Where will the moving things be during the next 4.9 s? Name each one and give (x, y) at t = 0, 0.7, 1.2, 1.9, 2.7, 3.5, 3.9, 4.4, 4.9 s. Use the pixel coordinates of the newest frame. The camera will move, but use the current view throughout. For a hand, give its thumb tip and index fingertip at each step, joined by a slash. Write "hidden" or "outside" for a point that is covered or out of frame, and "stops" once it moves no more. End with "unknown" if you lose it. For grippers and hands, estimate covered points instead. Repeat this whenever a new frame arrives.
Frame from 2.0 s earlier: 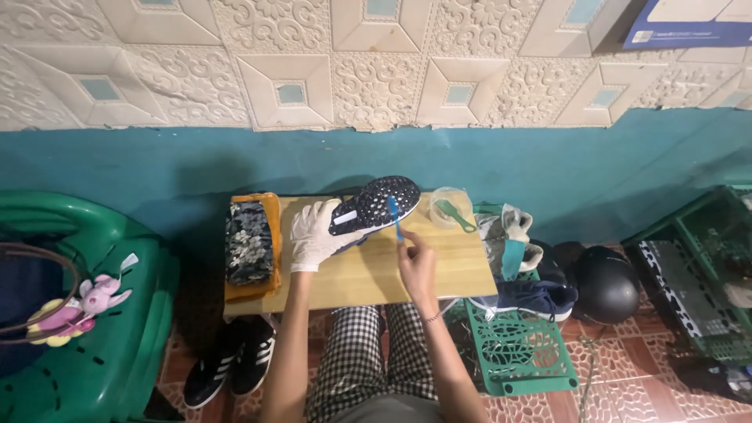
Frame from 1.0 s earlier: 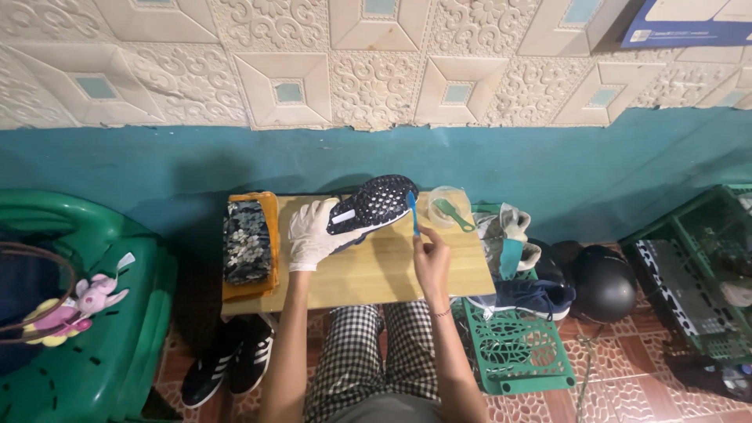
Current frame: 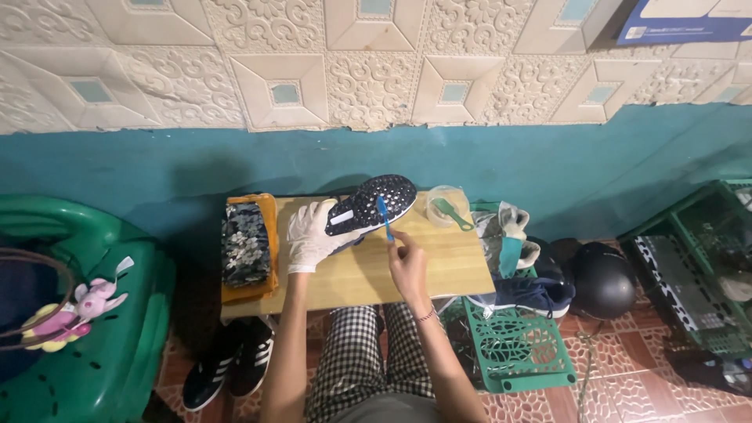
blue toothbrush: (387, 221) (396, 220) (390, 221) (403, 219) (404, 220) (399, 219) (399, 220) (403, 219) (410, 217)
right hand: (391, 245)/(387, 233) (398, 243)/(393, 230) (394, 246)/(390, 235) (406, 241)/(402, 230) (405, 242)/(402, 230) (404, 242)/(399, 230) (402, 242)/(398, 231) (407, 242)/(404, 231) (412, 242)/(408, 230)

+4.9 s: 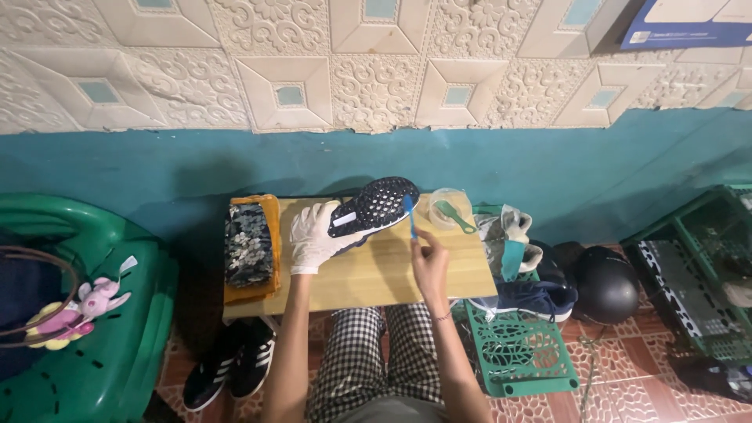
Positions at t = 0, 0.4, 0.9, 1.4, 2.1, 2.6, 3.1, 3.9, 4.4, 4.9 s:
navy sneaker with white midsole and black tread: (365, 211) (366, 212) (366, 213) (365, 214) (368, 226) (362, 229) (362, 229) (360, 229) (368, 224) (366, 222)
blue toothbrush: (412, 220) (414, 219) (413, 219) (387, 225) (400, 220) (399, 226) (384, 234) (372, 228) (355, 242) (368, 233)
left hand: (362, 238)/(338, 205) (362, 239)/(339, 205) (362, 238)/(339, 204) (364, 241)/(340, 205) (367, 252)/(339, 216) (368, 254)/(349, 226) (370, 257)/(350, 226) (349, 263)/(320, 217) (356, 252)/(335, 225) (359, 253)/(329, 223)
right hand: (414, 244)/(410, 232) (417, 242)/(413, 231) (415, 242)/(412, 230) (393, 249)/(389, 236) (404, 245)/(401, 231) (404, 247)/(399, 236) (394, 255)/(389, 243) (383, 254)/(378, 239) (368, 267)/(358, 251) (377, 250)/(372, 240)

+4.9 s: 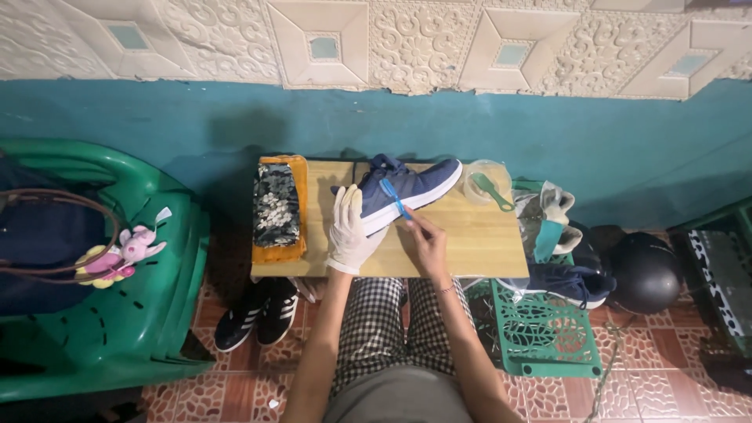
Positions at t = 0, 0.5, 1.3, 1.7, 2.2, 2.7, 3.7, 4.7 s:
blue toothbrush: (398, 202) (386, 210) (398, 205) (392, 209) (394, 208) (390, 215) (397, 207) (392, 212)
right hand: (406, 221)/(402, 210) (398, 228)/(394, 219) (411, 224)/(405, 219) (406, 228)/(401, 225) stops

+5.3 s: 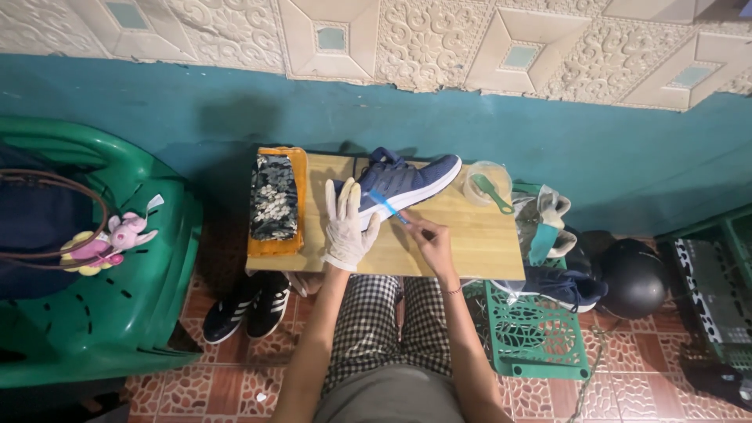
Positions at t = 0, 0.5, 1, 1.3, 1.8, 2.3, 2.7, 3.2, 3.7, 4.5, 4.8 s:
blue toothbrush: (390, 208) (391, 210) (391, 207) (394, 207) (396, 203) (394, 206) (405, 200) (395, 214) (401, 206) stops
right hand: (402, 226)/(396, 219) (401, 228)/(397, 218) (402, 226)/(398, 213) (406, 224)/(400, 213) (410, 221)/(404, 213) (408, 224)/(401, 216) (419, 219)/(411, 214) (410, 229)/(406, 224) (416, 225)/(410, 219) stops

